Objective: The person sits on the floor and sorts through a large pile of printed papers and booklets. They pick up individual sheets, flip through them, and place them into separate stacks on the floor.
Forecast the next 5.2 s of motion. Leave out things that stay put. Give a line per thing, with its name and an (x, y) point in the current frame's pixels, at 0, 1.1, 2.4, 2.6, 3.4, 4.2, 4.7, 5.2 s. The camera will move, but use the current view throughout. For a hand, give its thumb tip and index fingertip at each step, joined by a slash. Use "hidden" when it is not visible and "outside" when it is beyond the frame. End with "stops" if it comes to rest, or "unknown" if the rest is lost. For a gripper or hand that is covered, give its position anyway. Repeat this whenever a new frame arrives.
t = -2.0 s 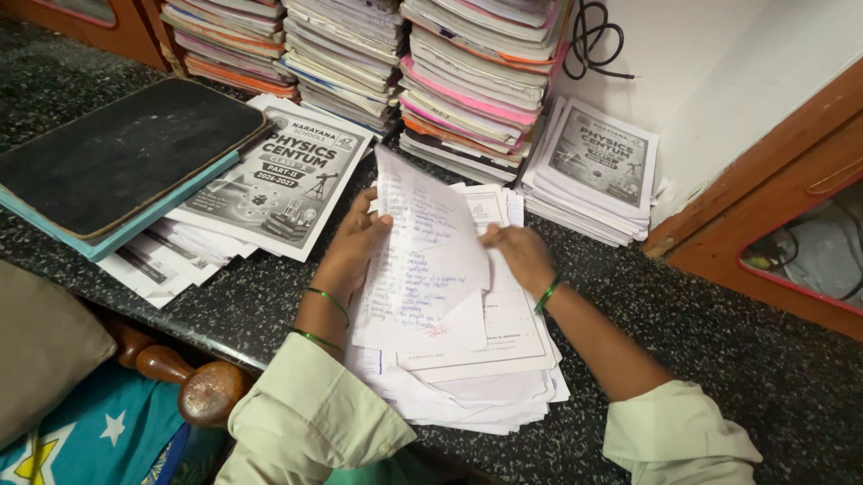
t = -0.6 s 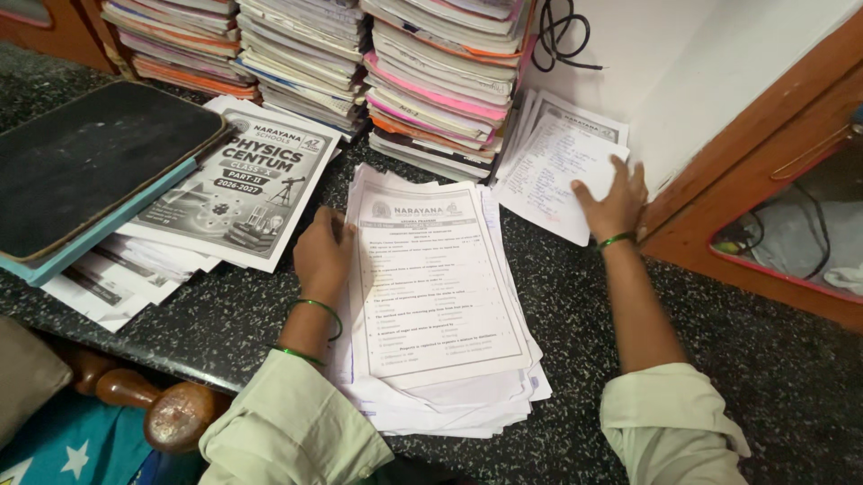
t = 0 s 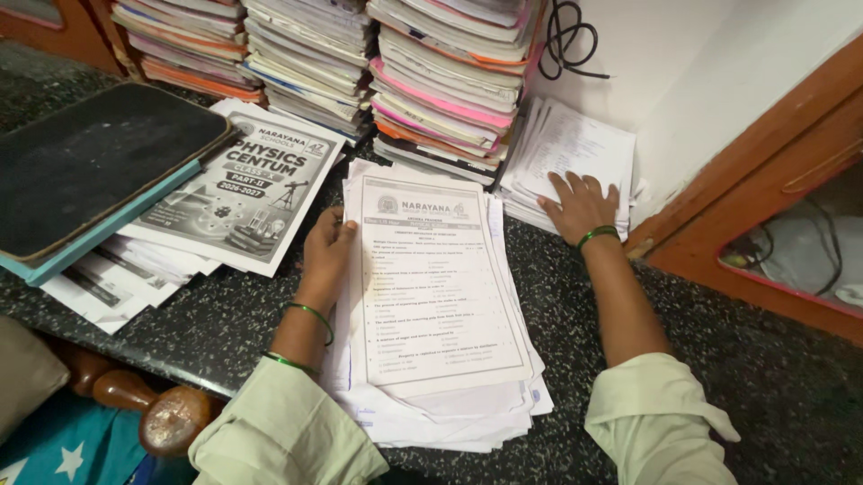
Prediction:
handwritten list sheet with red mark: (583, 162) (566, 155) stops
printed Narayana question papers: (437, 280) (440, 264) (443, 232) (442, 237) (409, 240) (427, 221) (586, 163) (557, 186)
left hand: (354, 222)/(353, 213) (359, 216)/(347, 200) (353, 208)/(358, 202) (359, 211)/(360, 204) (286, 201)/(344, 187) (372, 228)/(364, 197) (381, 236)/(387, 206) (375, 232)/(379, 208)
right hand: (543, 201)/(553, 173) (513, 184)/(522, 181) (504, 199)/(503, 191) (497, 207)/(508, 185) (468, 221)/(468, 207) (488, 211)/(522, 149) (630, 188)/(632, 168) (553, 219)/(566, 180)

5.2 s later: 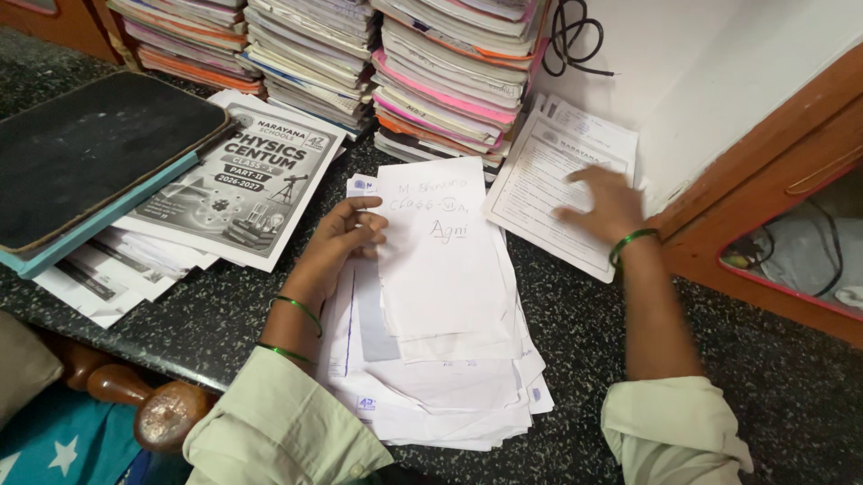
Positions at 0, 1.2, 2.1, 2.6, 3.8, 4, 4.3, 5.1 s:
printed Narayana question papers: (560, 186) (615, 161) stops
white sheets labelled Agni: (438, 247) (438, 247) (431, 269) (408, 233) (486, 192) (597, 139) (563, 172) (558, 147)
left hand: (375, 229)/(379, 205) (375, 227)/(368, 208) (383, 240)/(356, 215) (350, 213)/(354, 198) (372, 217)/(353, 195) (372, 218)/(358, 201) (372, 219)/(361, 206) (372, 219)/(364, 209)
right hand: (555, 219)/(569, 180) (514, 210)/(526, 199) (469, 231)/(469, 225) (523, 188)/(518, 185) (531, 190)/(554, 155) (609, 179)/(644, 155) (611, 183)/(656, 164) (554, 204)/(558, 203)

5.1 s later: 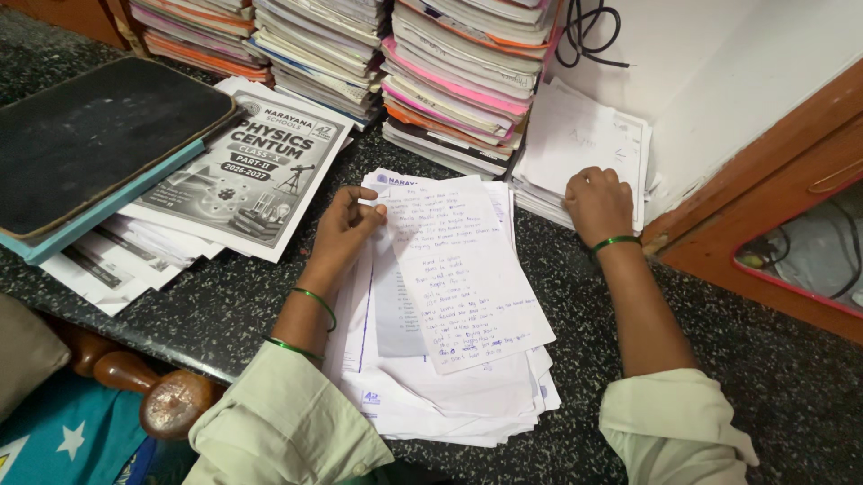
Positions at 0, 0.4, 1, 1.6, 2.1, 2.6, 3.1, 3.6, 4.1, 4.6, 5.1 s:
handwritten poem sheets: (465, 272) (465, 272) (460, 281) (448, 257) (449, 260) (446, 250) (437, 218) (593, 147) (574, 158) (582, 144) (585, 146)
left hand: (384, 210)/(375, 200) (384, 213)/(375, 203) (386, 237)/(372, 219) (387, 235)/(371, 222) (397, 238)/(371, 231) (402, 232)/(366, 213) (378, 199)/(383, 188) (381, 197)/(391, 201) (388, 204)/(396, 206) (390, 207)/(396, 208) (368, 208)/(354, 204)
right hand: (567, 200)/(571, 199) (555, 197)/(570, 194) (482, 260)/(506, 240) (492, 249)/(496, 238) (487, 259)/(499, 223) (486, 225)/(479, 210) (487, 234)/(481, 221) (613, 182)/(622, 170) (560, 219)/(573, 182) (561, 193)/(557, 190) (543, 193)/(548, 194)

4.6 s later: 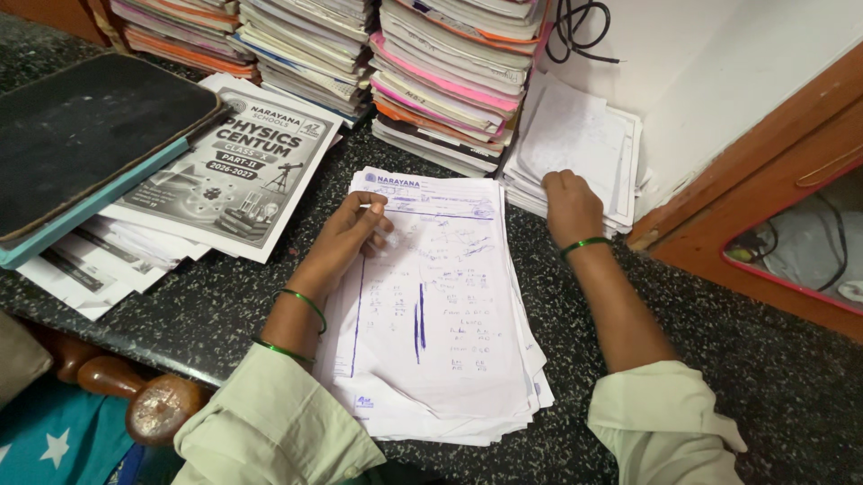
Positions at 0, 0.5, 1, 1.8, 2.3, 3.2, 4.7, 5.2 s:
answer sheets with thick purple strokes: (431, 294) (431, 294) (429, 295) (427, 292) (432, 274) (574, 133) (583, 148) (581, 149)
left hand: (379, 206)/(387, 207) (358, 207)/(344, 203) (370, 234)/(350, 209) (371, 235)/(349, 207) (369, 208)/(363, 203) (377, 204)/(381, 197) (395, 223)/(395, 216) (390, 222)/(390, 213)
right hand: (552, 190)/(549, 188) (535, 191)/(540, 191) (484, 228)/(495, 206) (485, 216)/(491, 211) (506, 190)/(522, 154) (604, 167)/(622, 127) (556, 197)/(557, 182) (541, 203)/(553, 177)

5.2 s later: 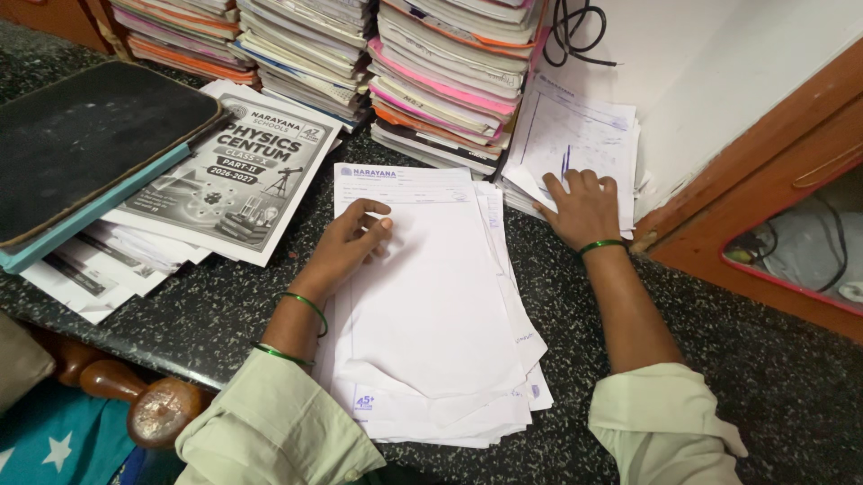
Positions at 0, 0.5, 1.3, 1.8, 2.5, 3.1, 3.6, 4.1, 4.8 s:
blank Narayana answer sheets: (422, 286) (422, 286) (415, 276) (405, 290) (406, 293) (406, 285) (414, 292) (420, 298) (409, 335)
creased note with purple scribble: (526, 339) (526, 339) (526, 339) (526, 339) (512, 332) (517, 242) (584, 137) (489, 169) (411, 226)
left hand: (387, 224)/(387, 216) (349, 211)/(333, 203) (347, 212)/(341, 206) (327, 212)/(333, 215) (331, 216)/(341, 215) (326, 213)/(334, 211) (337, 216)/(332, 199) (355, 214)/(363, 201) (366, 227)/(362, 198)
right hand: (537, 205)/(549, 179) (502, 212)/(522, 177) (471, 239)/(479, 215) (489, 235)/(483, 221) (461, 252)/(467, 225) (513, 197)/(527, 185) (645, 151)/(653, 133) (515, 198)/(514, 170) (462, 234)/(488, 173)

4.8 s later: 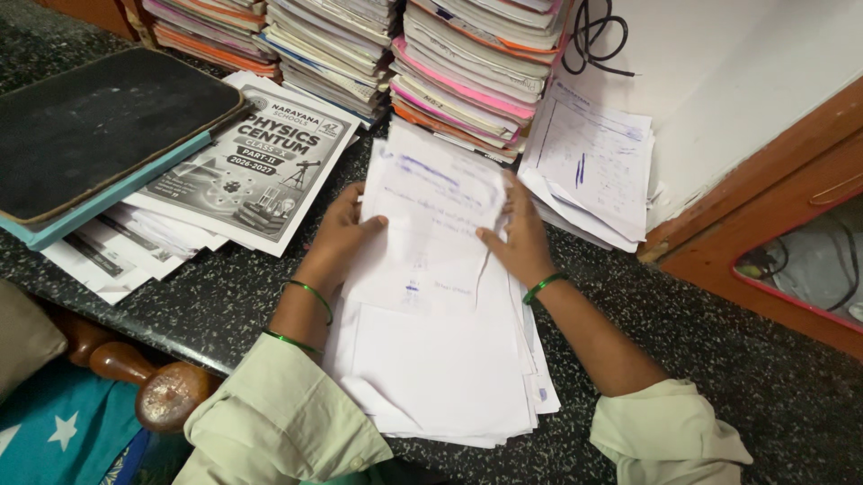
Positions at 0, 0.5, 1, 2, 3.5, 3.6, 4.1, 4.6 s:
blank Narayana answer sheets: (425, 330) (446, 314) (570, 240) (578, 242) (592, 194) stops
creased note with purple scribble: (431, 222) (443, 207) (627, 132) (603, 175) (628, 145) stops
worksheet with coloured circles: hidden hidden (442, 288) (442, 288) (442, 288) (442, 288) (431, 294) (496, 218)
left hand: (385, 221)/(382, 192) (388, 214)/(378, 179) (400, 218)/(393, 194) (403, 223)/(400, 203) (369, 214)/(356, 198) (373, 222)/(359, 200) (371, 219)/(354, 182) (371, 200)/(357, 181)
right hand: (479, 234)/(508, 175) (488, 224)/(535, 158) (648, 186)/(696, 155) (511, 284)/(520, 237) (546, 215)/(540, 201) (514, 228)/(517, 217) (471, 248)/(483, 240) (550, 197)/(558, 157)

